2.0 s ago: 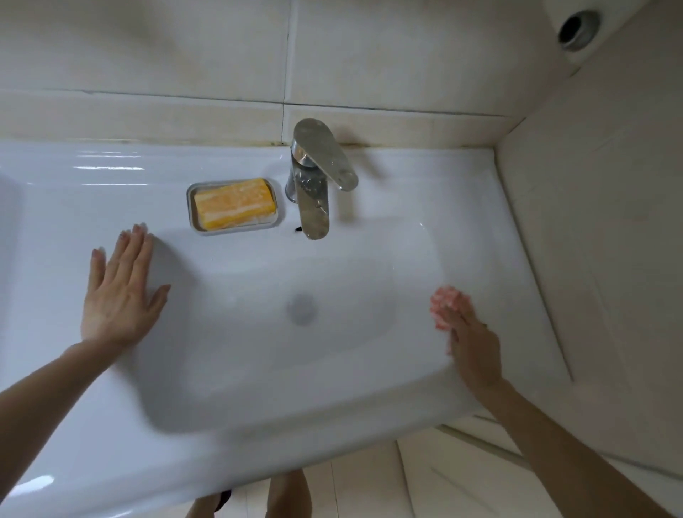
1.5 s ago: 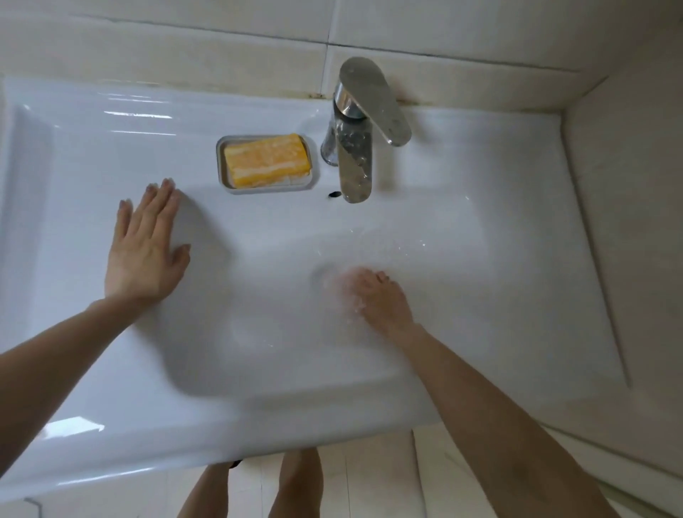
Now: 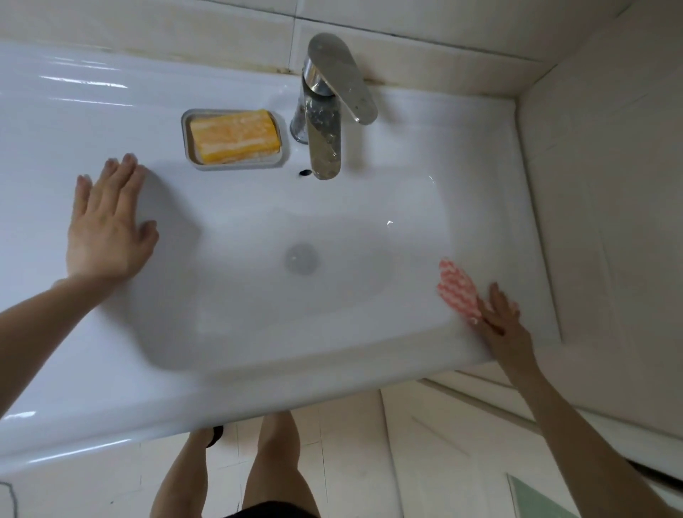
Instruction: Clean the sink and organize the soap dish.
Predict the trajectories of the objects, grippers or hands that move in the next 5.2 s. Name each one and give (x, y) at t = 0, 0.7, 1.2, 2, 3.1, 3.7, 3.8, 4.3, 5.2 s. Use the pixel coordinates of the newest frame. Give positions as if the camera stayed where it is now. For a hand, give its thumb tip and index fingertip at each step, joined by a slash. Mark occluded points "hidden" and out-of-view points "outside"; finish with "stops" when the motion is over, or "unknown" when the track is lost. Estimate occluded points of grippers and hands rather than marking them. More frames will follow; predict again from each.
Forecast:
pink and white striped cloth: (460, 290) (340, 266) (335, 251) (303, 279) (333, 265) (352, 258) (346, 259) (368, 262) (330, 280)
soap dish with yellow soap bar: (234, 138) (234, 138) (234, 138) (234, 138) (236, 137) (218, 161) (203, 175) (119, 248) (81, 227)
left hand: (151, 224)/(139, 167) (70, 146)/(49, 106) (134, 204)/(108, 161) (176, 194)/(167, 178) (242, 178)/(184, 92) (226, 215)/(178, 141) (216, 234)/(159, 149) (160, 321)/(66, 216) (125, 302)/(26, 192)
right hand: (475, 323)/(484, 297) (329, 265)/(351, 249) (328, 273)/(330, 251) (302, 280)/(301, 265) (334, 251)/(328, 244) (356, 255)/(350, 238) (350, 258)/(342, 243) (363, 231)/(364, 249) (326, 274)/(326, 272)

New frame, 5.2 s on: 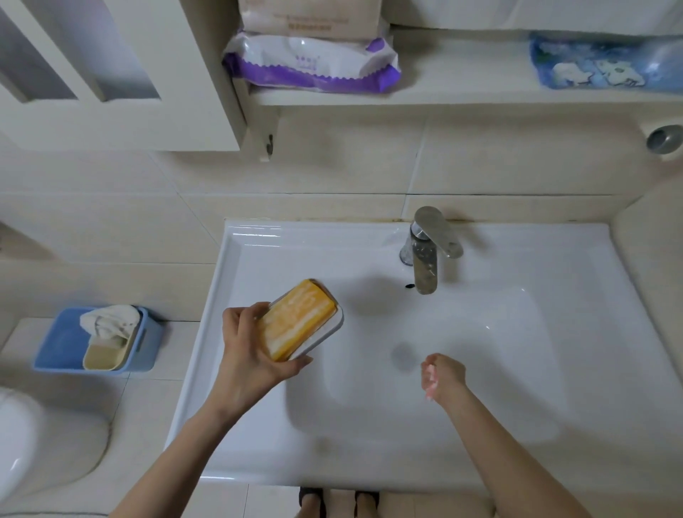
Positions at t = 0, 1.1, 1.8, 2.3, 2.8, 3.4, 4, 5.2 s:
pink and white striped cloth: (430, 377) (426, 346) (424, 245) (407, 279) (423, 243) (408, 209) (464, 282) (484, 335)
soap dish with yellow soap bar: (298, 321) (290, 321) (294, 318) (310, 322) (303, 325) (292, 329) (302, 328) (442, 197)
left hand: (310, 365)/(271, 302) (302, 365)/(266, 304) (305, 367)/(276, 302) (319, 372)/(293, 306) (313, 377)/(283, 306) (302, 382)/(275, 308) (310, 381)/(283, 304) (434, 259)/(401, 161)
right hand: (426, 371)/(426, 369) (427, 336)/(435, 342) (422, 249)/(455, 236) (416, 295)/(428, 271) (419, 245)/(418, 248) (414, 217)/(420, 193) (460, 295)/(448, 287) (483, 338)/(465, 318)

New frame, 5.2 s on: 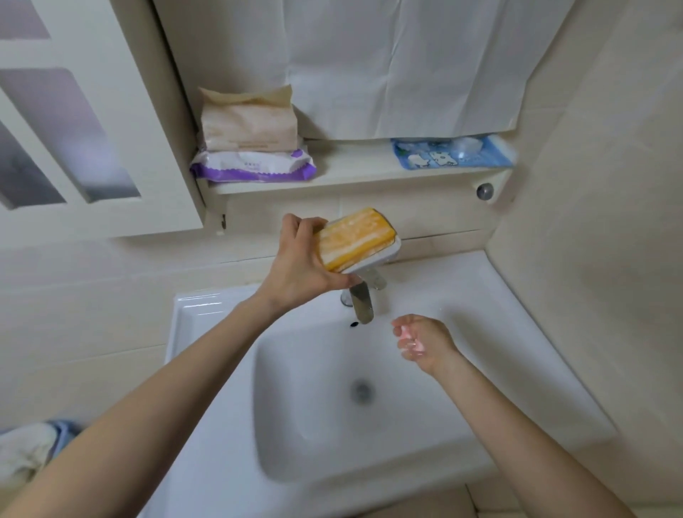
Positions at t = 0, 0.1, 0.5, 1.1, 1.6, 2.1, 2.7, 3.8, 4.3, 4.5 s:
pink and white striped cloth: (412, 341) (412, 339) (396, 319) (377, 315) (382, 319) (399, 324) (393, 318) (392, 308) (395, 304) (385, 309)
soap dish with yellow soap bar: (356, 241) (356, 242) (351, 240) (341, 242) (334, 248) (280, 287) (258, 300) (247, 313) (240, 318) (230, 326)
chrome faucet lever: (374, 279) (374, 279) (374, 279) (374, 279) (374, 279) (374, 279) (374, 279) (363, 270) (364, 269) (357, 271)
left hand: (360, 283)/(326, 222) (356, 282)/(325, 223) (350, 280)/(320, 222) (340, 282)/(308, 224) (335, 288)/(303, 228) (288, 327)/(251, 271) (271, 342)/(230, 285) (257, 353)/(214, 300) (251, 355)/(207, 303) (243, 363)/(198, 313)
right hand: (412, 344)/(396, 331) (415, 340)/(403, 327) (402, 320)/(399, 310) (382, 314)/(379, 302) (387, 320)/(382, 309) (381, 307)/(384, 313) (379, 294)/(381, 307) (380, 295)/(376, 295) (383, 291)/(378, 285) (367, 294)/(370, 292)

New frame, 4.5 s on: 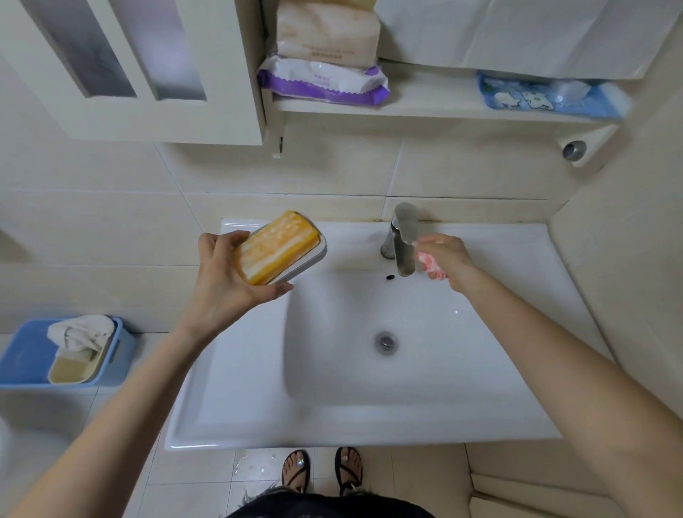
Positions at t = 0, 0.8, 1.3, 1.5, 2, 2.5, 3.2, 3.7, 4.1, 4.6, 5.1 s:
pink and white striped cloth: (430, 264) (440, 278) (435, 232) (425, 263) (448, 326) (471, 353) (395, 355) (438, 267) (434, 190) (416, 249) (422, 268)
soap dish with yellow soap bar: (279, 249) (255, 289) (260, 277) (262, 270) (262, 275) (263, 286) (261, 302) (266, 293) (263, 285) (256, 281) (257, 277)
left hand: (287, 286)/(250, 230) (271, 322)/(230, 278) (275, 312)/(234, 265) (278, 306)/(236, 259) (275, 312)/(237, 261) (276, 324)/(239, 271) (276, 337)/(240, 289) (281, 331)/(244, 279) (280, 327)/(238, 271) (271, 319)/(232, 267) (270, 314)/(237, 263)
right hand: (415, 245)/(417, 244) (430, 263)/(426, 260) (433, 236)/(422, 210) (427, 264)/(415, 232) (441, 317)/(441, 310) (453, 325)/(461, 339) (400, 359)/(388, 350) (427, 251)/(425, 246) (417, 185)/(417, 185) (400, 233)/(401, 234) (407, 245)/(410, 256)

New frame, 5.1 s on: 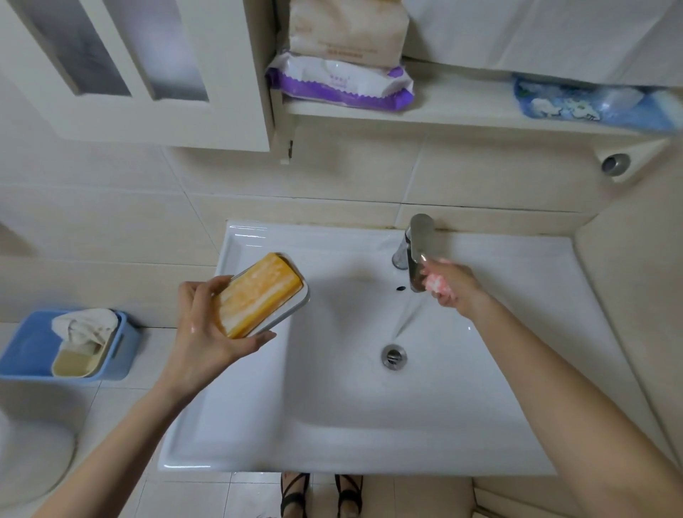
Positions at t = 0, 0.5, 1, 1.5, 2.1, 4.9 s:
pink and white striped cloth: (438, 285) (470, 357) (495, 334) (517, 299) (529, 251) outside
soap dish with yellow soap bar: (259, 296) (408, 204) (502, 88) (502, 69) stops
chrome faucet lever: (423, 237) (450, 233) stops
left hand: (272, 340)/(238, 279) (409, 259)/(371, 175) (486, 125)/(461, 63) (498, 210)/(487, 214) (503, 214)/(499, 233) outside
right hand: (422, 259)/(425, 271) (457, 351)/(451, 337) (483, 326)/(466, 306) (520, 300)/(517, 283) (523, 234)/(516, 223) outside

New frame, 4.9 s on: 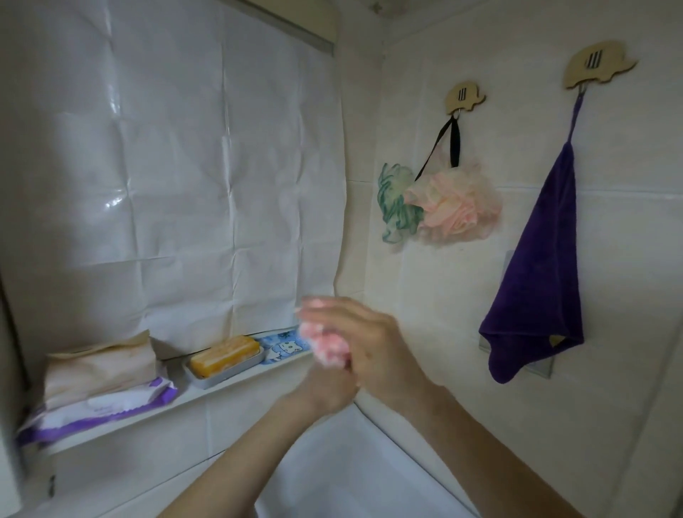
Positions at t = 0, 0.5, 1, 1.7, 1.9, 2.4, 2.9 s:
pink and white striped cloth: (326, 341) (371, 339) (415, 339) (466, 274) (495, 250) (542, 192) (578, 126)
left hand: (359, 382)/(351, 380) (373, 325)/(377, 302) (425, 314)/(436, 314) (476, 263)/(473, 260) (475, 221)/(481, 224) (529, 154)/(514, 159) (540, 80)/(568, 81)
right hand: (339, 310)/(322, 286) (394, 309)/(374, 302) (401, 343)/(387, 342) (504, 244)/(494, 242) (532, 233)/(524, 208) (563, 151)/(555, 153) (632, 53)/(607, 58)

